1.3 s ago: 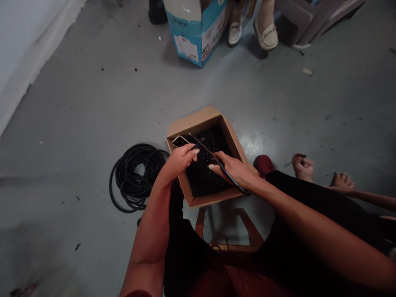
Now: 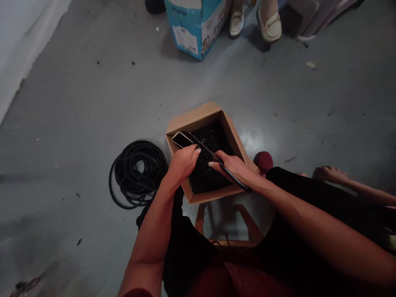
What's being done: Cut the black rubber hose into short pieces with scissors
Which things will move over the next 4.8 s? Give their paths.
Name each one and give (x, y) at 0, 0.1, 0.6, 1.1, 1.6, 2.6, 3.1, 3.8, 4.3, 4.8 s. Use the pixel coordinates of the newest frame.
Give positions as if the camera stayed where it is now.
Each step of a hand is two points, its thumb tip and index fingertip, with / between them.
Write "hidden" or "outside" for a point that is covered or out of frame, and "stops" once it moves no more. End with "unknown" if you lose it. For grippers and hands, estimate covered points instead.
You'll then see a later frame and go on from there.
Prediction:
large black scissors: (218, 160) (218, 161) (221, 164) (223, 171) (231, 149) (247, 127) (227, 151) (228, 153) (227, 156) (226, 157)
left hand: (199, 149)/(200, 153) (200, 150)/(200, 154) (201, 156)/(199, 159) (203, 164)/(200, 166) (200, 151)/(207, 142) (215, 148)/(217, 144) (196, 135)/(200, 132) (203, 138)/(208, 137) (203, 145)/(207, 146) (204, 145)/(207, 150)
right hand: (211, 163)/(216, 164) (211, 165)/(217, 165) (213, 168)/(221, 170) (214, 175)/(221, 176) (219, 153)/(222, 150) (232, 138)/(236, 131) (216, 158)/(218, 151) (217, 160)/(216, 152) (218, 160)/(218, 155) (219, 160)/(220, 159)

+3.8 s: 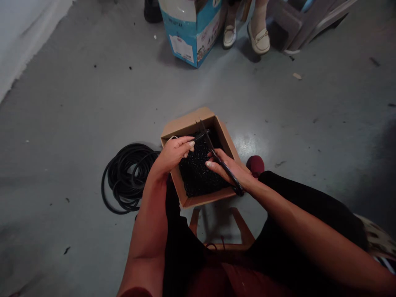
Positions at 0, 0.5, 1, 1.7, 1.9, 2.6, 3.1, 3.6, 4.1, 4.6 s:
large black scissors: (218, 158) (217, 160) (217, 161) (218, 164) (218, 165) (218, 168) (218, 170) (222, 158) (228, 148) (239, 136)
coiled black rubber hose: (128, 176) (129, 177) (130, 176) (135, 176) (135, 176) (135, 176) (136, 176) (135, 176) (134, 176) (138, 175)
left hand: (194, 143)/(199, 142) (194, 149)/(199, 150) (195, 150)/(199, 154) (199, 153)/(198, 152) (200, 155)/(198, 155) (199, 159)/(195, 160) (199, 162)/(195, 164) (201, 162)/(201, 159) (207, 155)/(207, 150) (217, 161)/(218, 155)
right hand: (207, 164)/(207, 156) (208, 164)/(209, 159) (209, 164)/(212, 163) (208, 168)/(211, 164) (208, 169)/(211, 165) (210, 170)/(216, 171) (211, 173)/(216, 174) (213, 161)/(218, 164) (217, 154)/(219, 149) (224, 146)/(228, 138)

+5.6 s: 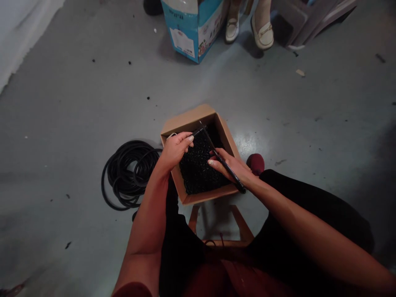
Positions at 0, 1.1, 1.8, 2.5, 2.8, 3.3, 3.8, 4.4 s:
large black scissors: (218, 156) (220, 155) (219, 159) (221, 161) (219, 162) (217, 172) (223, 156) (231, 140)
left hand: (192, 137)/(197, 136) (200, 145)/(205, 146) (201, 144)/(200, 156) (202, 150)/(200, 151) (199, 153)/(196, 155) (198, 162)/(195, 164) (197, 150)/(201, 141) (217, 159)/(216, 141)
right hand: (209, 162)/(209, 153) (211, 159)/(211, 156) (210, 161)/(212, 160) (209, 164)/(212, 163) (210, 165)/(215, 168) (209, 173)/(214, 175) (213, 157)/(217, 159) (220, 151)/(221, 142)

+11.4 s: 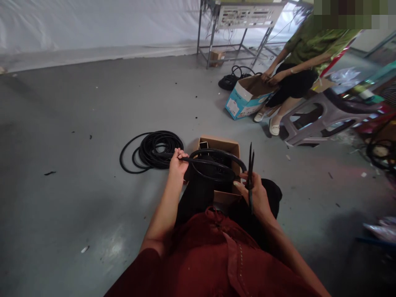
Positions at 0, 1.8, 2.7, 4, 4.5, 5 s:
large black scissors: (251, 177) (268, 172) (243, 187) hidden hidden (260, 172)
coiled black rubber hose: (158, 151) (152, 155) (150, 157) (156, 156) (158, 156) (168, 150)
left hand: (177, 148)/(178, 151) (133, 171)/(132, 168) (208, 214)/(215, 204) (212, 212)/(216, 198) (191, 209)/(193, 205) (198, 210)/(202, 209)
right hand: (235, 182)/(244, 174) (263, 176)/(265, 168) (240, 187)/(237, 177) unknown

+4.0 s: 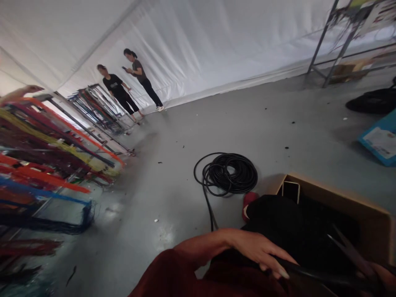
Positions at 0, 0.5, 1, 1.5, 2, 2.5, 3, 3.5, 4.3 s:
coiled black rubber hose: (228, 174) (229, 174) (241, 173) (265, 177) (280, 187) (284, 190) (275, 189) (264, 179) (267, 180)
left hand: (284, 280)/(298, 268) (250, 251)/(255, 250) (259, 261)/(266, 265) (348, 294)/(353, 283) outside/(349, 293) outside (365, 276)/(357, 263) (331, 259)/(329, 251) (331, 266)/(331, 261)

